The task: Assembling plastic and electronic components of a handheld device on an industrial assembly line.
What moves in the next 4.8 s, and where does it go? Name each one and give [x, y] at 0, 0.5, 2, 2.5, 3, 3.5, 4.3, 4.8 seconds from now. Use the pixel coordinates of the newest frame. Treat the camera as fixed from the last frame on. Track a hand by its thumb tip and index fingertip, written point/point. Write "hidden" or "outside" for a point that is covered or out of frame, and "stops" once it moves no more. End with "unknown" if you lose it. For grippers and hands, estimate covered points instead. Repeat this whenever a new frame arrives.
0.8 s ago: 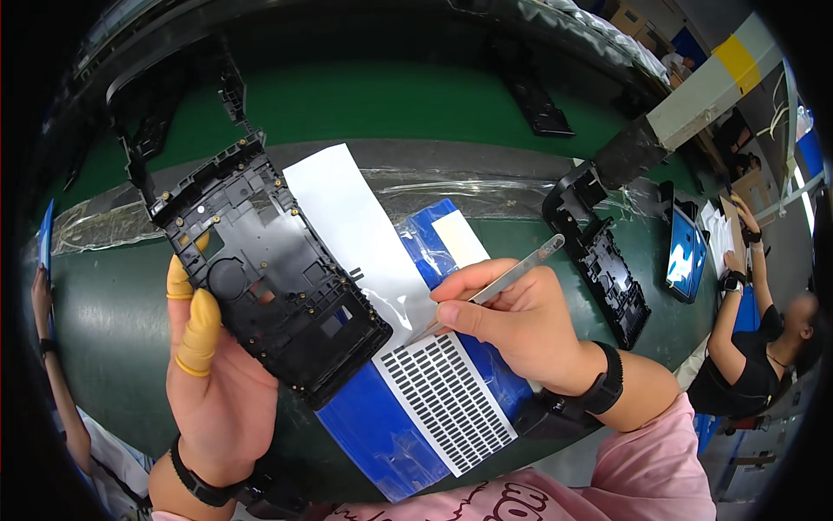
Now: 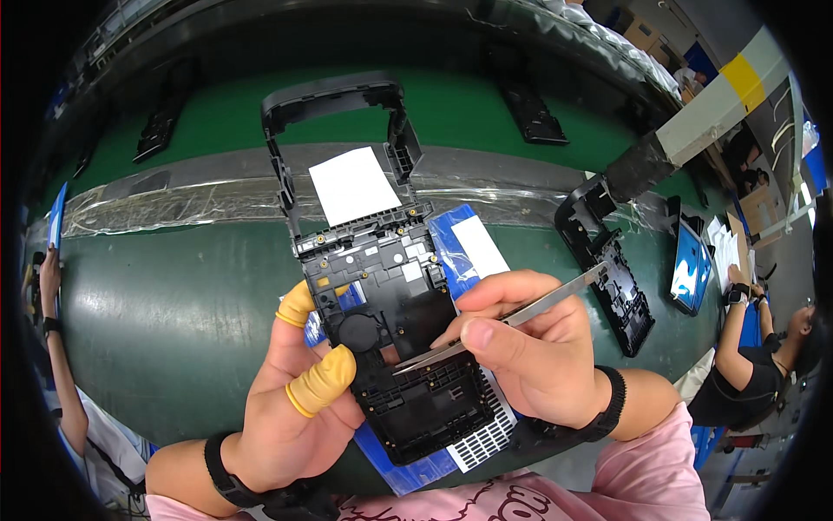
black plastic device housing: [380, 293] hidden hidden [381, 303] [377, 299] [327, 144] [291, 108] [261, 79]
black plastic device housing: [527, 102] [527, 102] [527, 102] [527, 102] [527, 102] [527, 102] [381, 46] [330, 281]
metal tweezers: [498, 323] [496, 325] [493, 323] [493, 323] [496, 318] [575, 263] [515, 272] [498, 297]
right hand: [472, 337]/[457, 300] [472, 334]/[460, 305] [473, 337]/[455, 306] [470, 337]/[453, 308] [471, 322]/[461, 297] [572, 253]/[555, 242] [483, 288]/[473, 281] [462, 315]/[457, 306]

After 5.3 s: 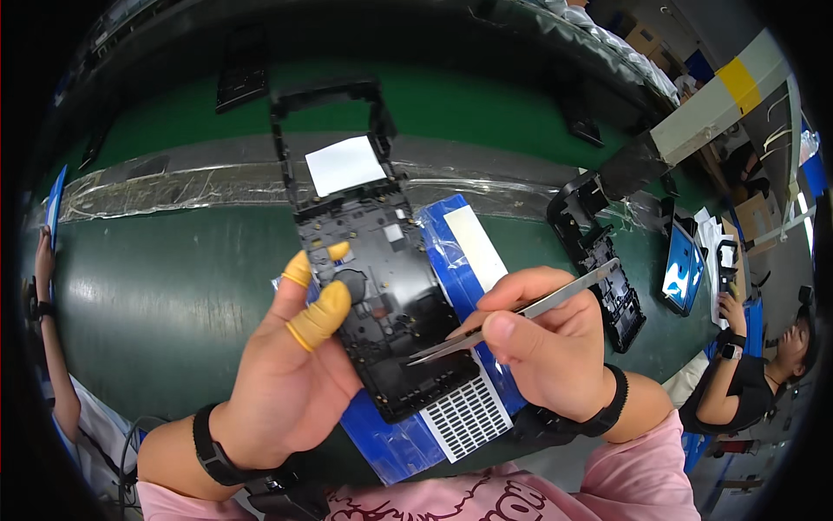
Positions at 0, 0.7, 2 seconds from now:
black plastic device housing: [371, 267] [379, 266] [265, 214]
metal tweezers: [515, 317] [503, 322] [482, 295]
left hand: [333, 279]/[353, 236] [349, 305]/[359, 245] [188, 231]/[234, 181]
right hand: [498, 330]/[487, 302] [475, 338]/[463, 307] [453, 309]/[444, 293]

